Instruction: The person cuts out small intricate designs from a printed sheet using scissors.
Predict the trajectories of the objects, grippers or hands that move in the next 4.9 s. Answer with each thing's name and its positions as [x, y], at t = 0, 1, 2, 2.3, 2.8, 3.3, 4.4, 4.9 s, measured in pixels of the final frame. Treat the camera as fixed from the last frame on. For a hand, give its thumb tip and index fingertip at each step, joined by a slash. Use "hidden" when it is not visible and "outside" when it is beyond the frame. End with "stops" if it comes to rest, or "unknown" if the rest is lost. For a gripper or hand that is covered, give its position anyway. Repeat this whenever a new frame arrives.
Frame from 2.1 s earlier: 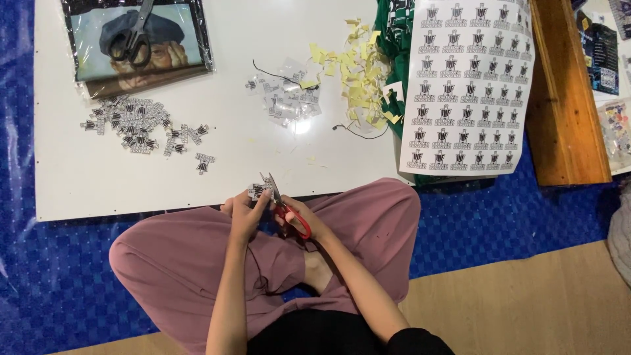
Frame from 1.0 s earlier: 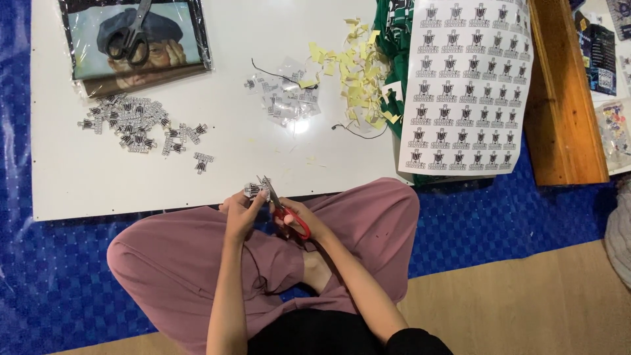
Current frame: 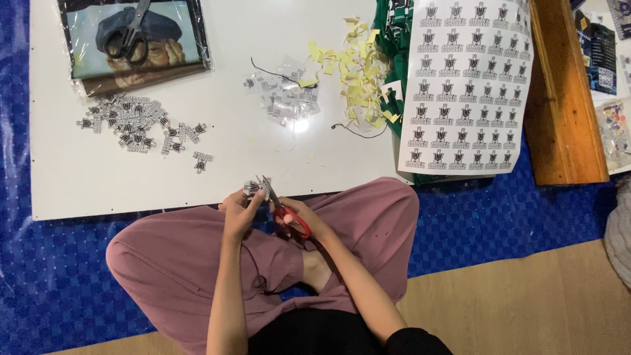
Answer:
small printed logo sticker: [256, 187] [258, 186] [257, 187] [258, 187] [261, 196] [265, 198] [270, 203] [270, 204]
left hand: [266, 192]/[268, 198] [265, 192]/[262, 205] [269, 192]/[266, 203] [271, 192]/[268, 202] [274, 198]/[269, 205] [271, 200]/[271, 211] [273, 201]/[273, 216] [273, 202]/[267, 221]

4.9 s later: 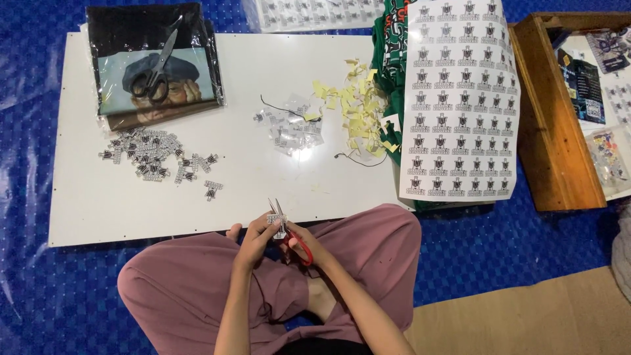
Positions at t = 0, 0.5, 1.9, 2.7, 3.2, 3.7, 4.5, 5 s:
small printed logo sticker: [277, 224] [279, 224] [268, 214] stops
left hand: [280, 221]/[274, 240] [280, 221]/[275, 240] [272, 213]/[266, 221] [276, 215]/[277, 220] stops

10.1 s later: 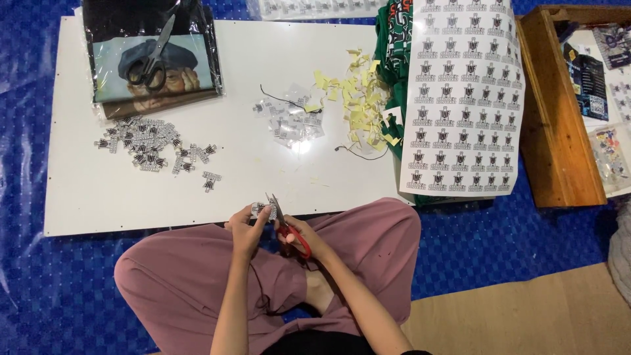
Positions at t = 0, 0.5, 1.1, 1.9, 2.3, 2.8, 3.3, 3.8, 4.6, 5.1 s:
small printed logo sticker: [264, 210] [264, 210] [266, 210] [265, 211] [265, 210] [268, 212] [275, 213] stops
left hand: [271, 209]/[270, 212] [270, 208]/[270, 216] [268, 208]/[270, 215] [271, 210]/[270, 219] [270, 209]/[270, 218] [276, 210]/[273, 222] [279, 211]/[274, 225] stops
right hand: [288, 242]/[275, 232] [290, 240]/[274, 232] [294, 238]/[276, 231] [292, 240]/[277, 233] [292, 241]/[276, 233] [292, 239]/[275, 230] [292, 238]/[271, 221] [294, 237]/[273, 212] stops

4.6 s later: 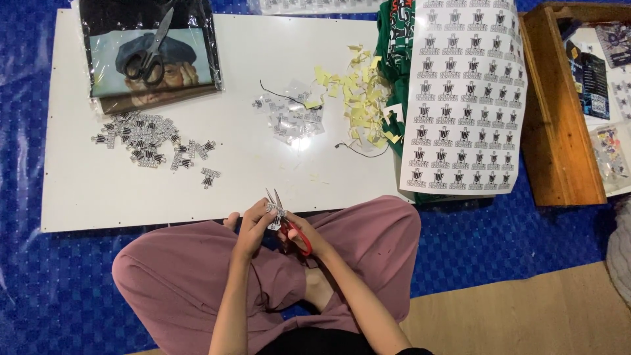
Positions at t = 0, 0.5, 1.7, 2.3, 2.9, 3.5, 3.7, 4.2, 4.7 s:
left hand: [277, 210]/[267, 227] [277, 211]/[269, 227] [277, 205]/[277, 213] stops
right hand: [291, 236]/[270, 212] [290, 237]/[270, 214] [295, 233]/[271, 213] [293, 236]/[269, 216] [292, 235]/[271, 221] [288, 234]/[274, 225] stops

